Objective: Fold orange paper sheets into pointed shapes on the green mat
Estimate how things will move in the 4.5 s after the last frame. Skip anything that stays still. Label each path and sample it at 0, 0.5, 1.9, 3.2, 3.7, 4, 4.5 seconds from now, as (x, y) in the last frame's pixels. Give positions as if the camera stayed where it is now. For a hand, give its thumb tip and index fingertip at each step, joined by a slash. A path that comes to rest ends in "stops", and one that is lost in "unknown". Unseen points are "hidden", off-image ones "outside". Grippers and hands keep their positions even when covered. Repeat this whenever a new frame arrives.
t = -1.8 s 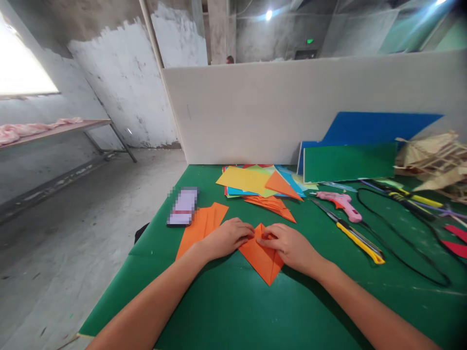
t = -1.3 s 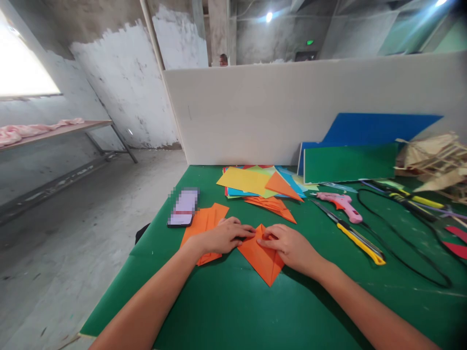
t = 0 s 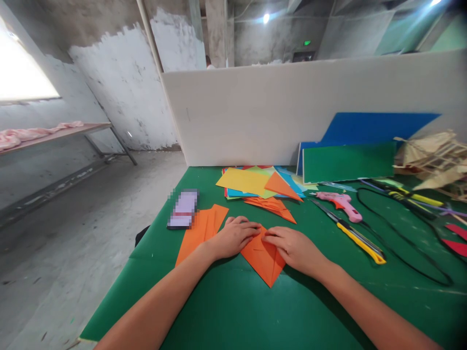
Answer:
left hand: (254, 235)/(264, 233) (253, 236)/(263, 234) (247, 247)/(250, 246) (258, 243)/(259, 245) (258, 243)/(266, 233) stops
right hand: (276, 242)/(260, 241) (274, 244)/(266, 244) (265, 253)/(263, 238) (279, 235)/(272, 238) stops

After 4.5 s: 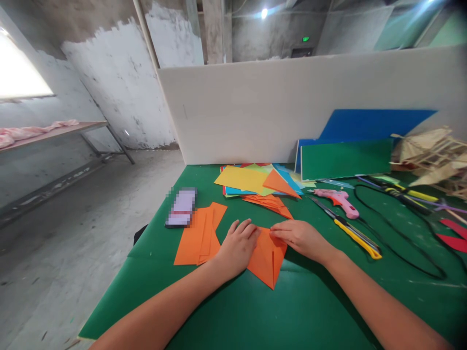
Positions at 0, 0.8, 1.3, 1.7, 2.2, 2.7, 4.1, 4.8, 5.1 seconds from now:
left hand: (256, 241)/(262, 232) (256, 240)/(262, 232) (255, 239)/(263, 231) (254, 241)/(265, 233) (253, 241)/(264, 234) (254, 239)/(259, 232) (253, 240)/(261, 234) (256, 244)/(256, 245) (261, 255)/(257, 236)
right hand: (278, 235)/(268, 237) (278, 234)/(268, 237) (281, 234)/(270, 238) (277, 233)/(260, 228) (288, 230)/(269, 233) (276, 232)/(268, 225) (269, 237)/(264, 243) (271, 236)/(256, 232) (270, 238)/(253, 226)

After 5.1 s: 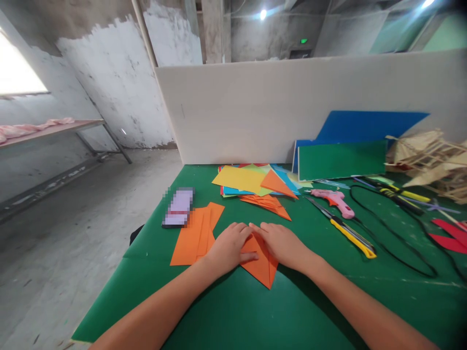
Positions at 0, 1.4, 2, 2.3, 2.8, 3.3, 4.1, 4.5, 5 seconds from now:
left hand: (258, 255)/(254, 237) (236, 234)/(242, 235) (238, 237)/(240, 241) (238, 237)/(241, 243) (238, 237)/(240, 243) (238, 237)/(246, 240) (235, 241)/(239, 246) (238, 236)/(237, 242) (242, 237)/(237, 233)

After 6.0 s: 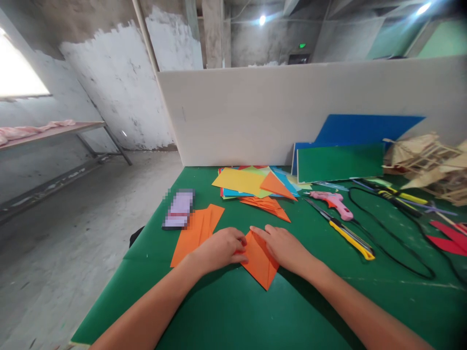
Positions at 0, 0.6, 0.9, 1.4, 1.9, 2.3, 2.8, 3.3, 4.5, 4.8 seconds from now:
folded orange origami paper: (258, 258) (258, 258) (259, 257) (259, 258) (260, 258) (261, 258) (257, 249) (258, 238) (256, 228) (254, 241)
left hand: (250, 259)/(244, 259) (253, 265)/(249, 250) (253, 267)/(246, 248) (252, 264)/(246, 253) (252, 264)/(251, 251) (250, 264)/(250, 247) (248, 254)/(248, 245) (245, 239)/(243, 235) (231, 226)/(230, 229) (229, 237)/(236, 239)
right hand: (270, 241)/(252, 229) (268, 239)/(254, 230) (266, 236)/(258, 229) (269, 235)/(260, 225) (268, 239)/(258, 221) (271, 238)/(261, 217) (267, 236)/(269, 228) (270, 229)/(269, 228) (282, 227)/(274, 226) (278, 236)/(272, 242)

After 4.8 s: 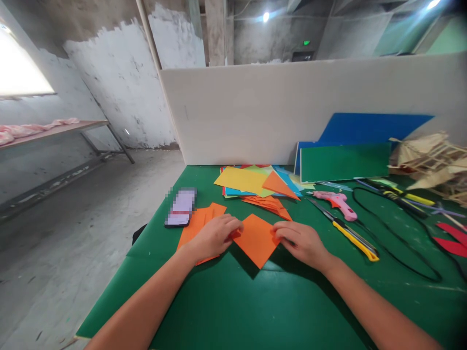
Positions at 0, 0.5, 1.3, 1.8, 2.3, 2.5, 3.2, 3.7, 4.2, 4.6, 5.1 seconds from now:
folded orange origami paper: (256, 240) (254, 247) (252, 249) (254, 250) (254, 250) (254, 250) (253, 250) (252, 236) stops
left hand: (231, 236)/(238, 238) (227, 245)/(243, 248) (261, 281)/(252, 231) (265, 256)/(249, 221) (249, 271)/(249, 237) (252, 278)/(251, 237) (248, 273)/(252, 243) (243, 241)/(240, 249) (240, 237)/(237, 232) (232, 238)/(235, 238) (225, 239)/(238, 239)
right hand: (280, 236)/(274, 241) (283, 243)/(273, 253) (258, 270)/(263, 272) (260, 241)/(251, 233) (268, 265)/(264, 248) (267, 273)/(259, 248) (265, 269)/(256, 245) (265, 251)/(262, 244) (265, 239)/(259, 227) (265, 238)/(258, 232) (268, 240)/(259, 231)

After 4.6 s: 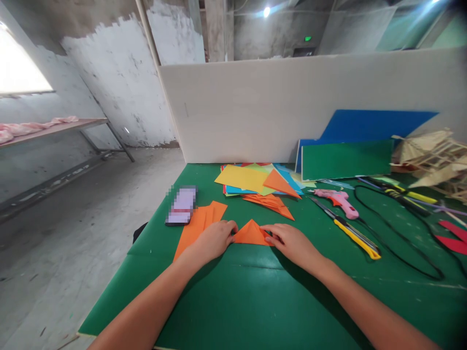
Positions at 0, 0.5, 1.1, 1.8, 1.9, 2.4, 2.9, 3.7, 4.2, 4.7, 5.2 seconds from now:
left hand: (232, 236)/(236, 236) (226, 237)/(238, 237) (242, 237)/(240, 241) (263, 241)/(244, 233) (262, 241)/(245, 232) (245, 233)/(248, 227) (247, 230)/(249, 230) (247, 233)/(250, 235) (245, 232)/(247, 235) (246, 234)/(248, 237) (245, 238)/(246, 243)
right hand: (266, 236)/(259, 230) (269, 238)/(260, 230) (275, 241)/(264, 231) (262, 236)/(258, 227) (262, 237)/(257, 227) (261, 240)/(257, 226) (262, 231)/(262, 235) (265, 237)/(264, 243) (267, 238)/(260, 239) (266, 239)/(263, 242) (264, 243)/(262, 244)

